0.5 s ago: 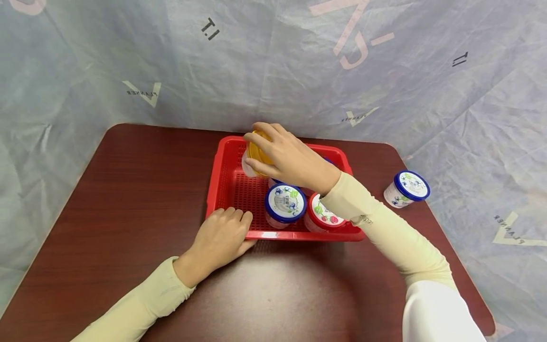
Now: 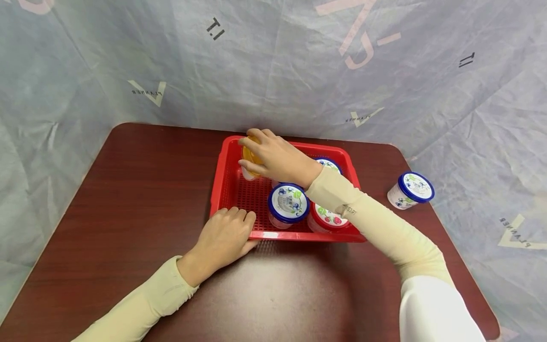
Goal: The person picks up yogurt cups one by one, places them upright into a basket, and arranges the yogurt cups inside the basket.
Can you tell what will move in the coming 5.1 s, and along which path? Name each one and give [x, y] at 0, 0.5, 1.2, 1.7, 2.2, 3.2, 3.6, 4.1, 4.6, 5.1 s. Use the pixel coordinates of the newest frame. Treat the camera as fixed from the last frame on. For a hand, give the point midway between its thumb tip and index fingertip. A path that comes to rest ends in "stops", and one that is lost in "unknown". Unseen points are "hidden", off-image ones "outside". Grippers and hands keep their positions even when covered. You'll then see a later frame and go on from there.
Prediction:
right hand: [240, 153] [234, 157] [236, 156] [260, 154] [283, 158] [327, 164] [350, 157] [374, 146] [395, 146] [413, 152]

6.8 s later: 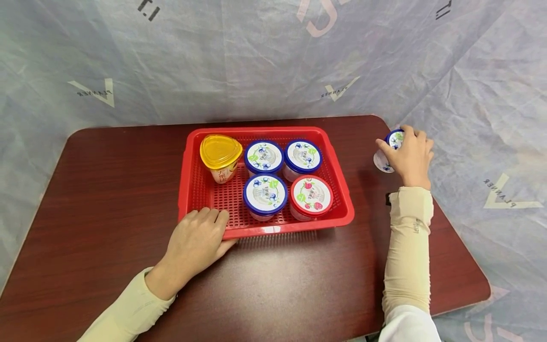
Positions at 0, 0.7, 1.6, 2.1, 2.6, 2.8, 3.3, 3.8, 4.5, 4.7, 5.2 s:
yogurt cup with blue-rimmed lid: [394, 150] [388, 138] [363, 141] [328, 151] [309, 160] [301, 164] [280, 174] [253, 186] [214, 194] [203, 196] [191, 196]
right hand: [392, 132] [384, 120] [363, 122] [340, 129] [324, 137] [317, 141] [293, 154] [275, 166] [233, 177] [219, 181] [200, 186]

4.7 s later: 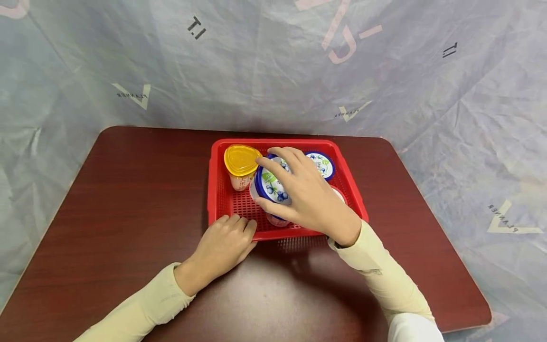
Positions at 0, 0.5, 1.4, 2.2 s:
yogurt cup with blue-rimmed lid: [273, 181] [253, 184] [237, 196] [237, 204]
left hand: [253, 235] [253, 235] [259, 248] [260, 255]
right hand: [257, 180] [237, 184] [221, 199] [223, 209]

